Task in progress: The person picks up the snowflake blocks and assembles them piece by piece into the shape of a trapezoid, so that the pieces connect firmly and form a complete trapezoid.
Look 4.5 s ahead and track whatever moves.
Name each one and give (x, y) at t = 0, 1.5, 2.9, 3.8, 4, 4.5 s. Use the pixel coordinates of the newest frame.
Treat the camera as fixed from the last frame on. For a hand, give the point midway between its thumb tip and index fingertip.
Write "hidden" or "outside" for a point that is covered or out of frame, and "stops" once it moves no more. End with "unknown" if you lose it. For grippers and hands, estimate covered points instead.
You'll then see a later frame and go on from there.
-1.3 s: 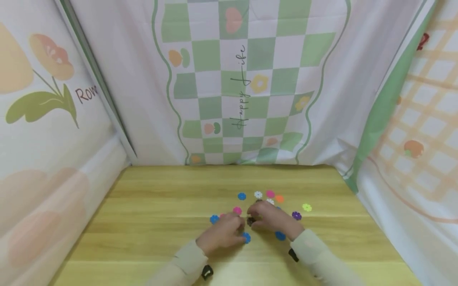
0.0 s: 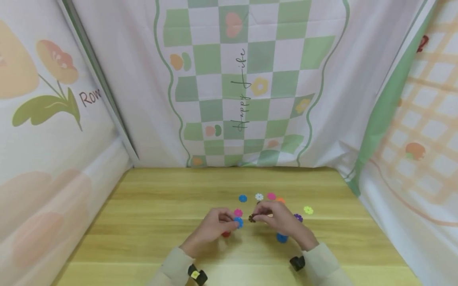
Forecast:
blue snowflake block: (238, 222) (238, 223) (204, 206) (216, 211) (219, 210) (222, 211)
brown snowflake block: (252, 218) (245, 216) (210, 200) (223, 207) (226, 208) (230, 209)
blue snowflake block: hidden hidden (215, 221) (239, 204) (241, 203) (238, 206)
left hand: (247, 223) (248, 223) (214, 205) (225, 209) (229, 210) (233, 210)
right hand: (263, 218) (253, 218) (224, 224) (250, 204) stops

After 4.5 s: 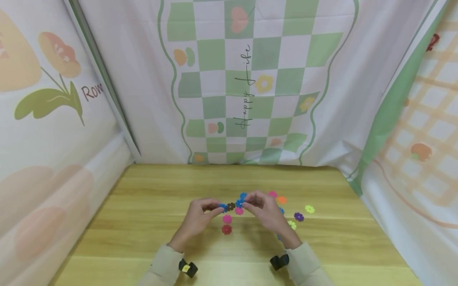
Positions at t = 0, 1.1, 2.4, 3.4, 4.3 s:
blue snowflake block: (223, 208) (227, 226) (211, 222) (220, 230) (221, 234)
brown snowflake block: (231, 207) (231, 219) (213, 215) (223, 222) (226, 227)
blue snowflake block: (240, 204) (235, 212) (216, 207) (228, 215) (231, 221)
pink snowflake block: (227, 219) hidden (228, 219) (237, 207) (234, 213)
left hand: (234, 208) (238, 213) (225, 206) (237, 214) (240, 218)
right hand: (253, 204) (245, 211) (236, 218) (245, 205) (244, 212)

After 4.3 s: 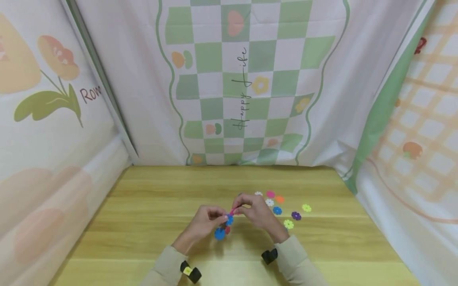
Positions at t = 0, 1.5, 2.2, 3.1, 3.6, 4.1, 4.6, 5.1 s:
blue snowflake block: (220, 234) (217, 235) (209, 226) (216, 228) (216, 225) (221, 230) (226, 235) (224, 238)
brown snowflake block: (224, 226) (219, 228) (210, 218) (217, 221) (220, 223) (223, 225) (226, 228) (224, 231)
blue snowflake block: (230, 220) (223, 222) (211, 211) (221, 216) (223, 215) (225, 217) (227, 220) (224, 224)
pink snowflake block: (233, 212) (225, 213) (212, 203) (222, 208) (225, 207) (225, 207) (228, 213) (225, 217)
red snowflake block: (228, 230) (228, 230) (223, 229) (231, 200) (230, 202) (228, 203) (228, 208) (225, 209)
left hand: (238, 218) (235, 212) (222, 202) (232, 206) (237, 206) (236, 206) (237, 205) (234, 209)
right hand: (242, 211) (233, 211) (231, 231) (239, 200) (239, 200) (236, 201) (234, 204) (238, 201)

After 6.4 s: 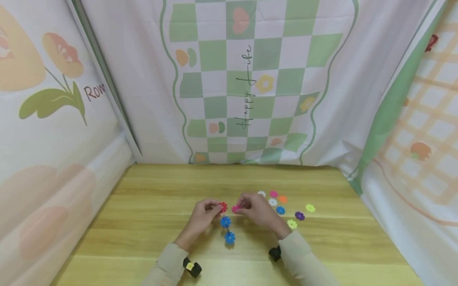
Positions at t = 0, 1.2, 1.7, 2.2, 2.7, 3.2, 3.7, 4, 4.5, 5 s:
blue snowflake block: (230, 238) (229, 249) (224, 244) (218, 235) stops
brown snowflake block: (228, 230) (230, 240) (225, 236) (219, 229) (217, 227) (218, 227) (220, 229) stops
blue snowflake block: (225, 222) (230, 230) (226, 227) (221, 222) (219, 220) (220, 221) stops
red snowflake block: (223, 207) (232, 213) (228, 212) (224, 208) (220, 205) (220, 206) (218, 207) (219, 207) stops
pink snowflake block: (236, 209) (236, 207) (233, 207) (229, 205) (226, 202) (227, 204) (225, 203) (226, 204) (228, 205) (228, 207)
blue snowflake block: hidden hidden (244, 195) (244, 195) (246, 200) (247, 202) (246, 201) (239, 197) (235, 200) (233, 204)
left hand: (232, 207) (241, 213) (237, 210) (234, 204) (238, 201) (239, 203) (237, 203) (237, 204) (239, 205) (240, 207)
right hand: (245, 211) (246, 207) (253, 198) (253, 194) (254, 197) (256, 203) (254, 199) (248, 196) (244, 200) (243, 203)

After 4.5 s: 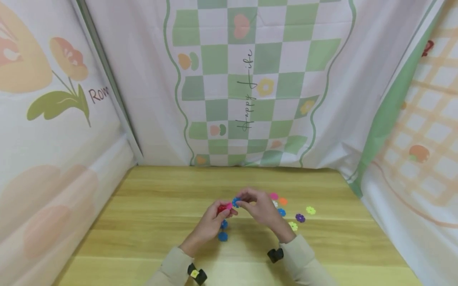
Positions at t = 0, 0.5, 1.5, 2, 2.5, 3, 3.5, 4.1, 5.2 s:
blue snowflake block: (223, 237) (220, 237) (223, 236) (225, 237) (226, 238) (226, 240) (225, 242) (222, 243) (227, 253)
brown snowflake block: (223, 230) (223, 230) (223, 228) (226, 230) (227, 231) (227, 232) (226, 234) (224, 236) (227, 244)
blue snowflake block: (224, 225) (223, 225) (224, 220) (227, 223) (229, 224) (229, 225) (228, 226) (228, 230) (228, 235)
blue snowflake block: (236, 202) (234, 205) (234, 196) (238, 198) (240, 200) (241, 201) (242, 203) (244, 207) (239, 209)
brown snowflake block: hidden hidden (263, 204) (263, 204) (264, 204) (254, 200) (251, 199) (251, 204) (244, 205)
left hand: (240, 207) (242, 208) (241, 197) (244, 198) (247, 201) (248, 201) (249, 201) (252, 206) (255, 208)
right hand: (245, 201) (244, 204) (273, 207) (274, 207) (274, 208) (263, 202) (260, 200) (261, 205) (275, 210)

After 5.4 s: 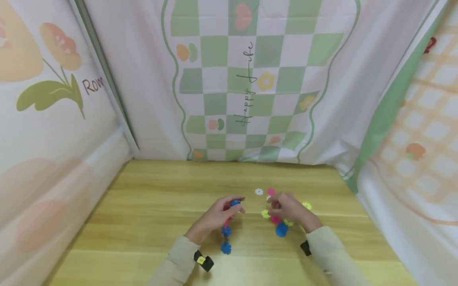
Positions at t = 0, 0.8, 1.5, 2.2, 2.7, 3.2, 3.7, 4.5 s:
blue snowflake block: (226, 248) (231, 244) (233, 244) (233, 245) (233, 245) (243, 256) (245, 257) (247, 255)
brown snowflake block: (226, 239) (230, 236) (231, 236) (230, 237) (231, 238) (239, 247) stops
blue snowflake block: (226, 231) (228, 228) (229, 228) (228, 230) (228, 230) (236, 239) stops
pink snowflake block: (227, 223) (226, 222) (227, 222) (226, 223) (225, 223) (232, 231) (231, 234) (229, 236)
red snowflake block: hidden (226, 215) (226, 215) (225, 216) (224, 216) (229, 224) (227, 227) (225, 229)
blue snowflake block: (235, 203) (235, 203) (235, 204) (234, 205) (233, 206) (233, 210) (229, 212) (226, 215)
brown snowflake block: (240, 199) (234, 195) (236, 195) (235, 197) (234, 198) (235, 203) (230, 204) (226, 206)
yellow snowflake block: (266, 214) (258, 201) (242, 190) (238, 190) (235, 192) (237, 197) (232, 198) (227, 199)
left hand: (252, 201) (248, 196) (248, 196) (248, 196) (246, 198) (245, 198) (241, 199) (237, 198)
right hand: (276, 209) (266, 200) (251, 187) (246, 188) (244, 190) (244, 194) (278, 212) (282, 220)

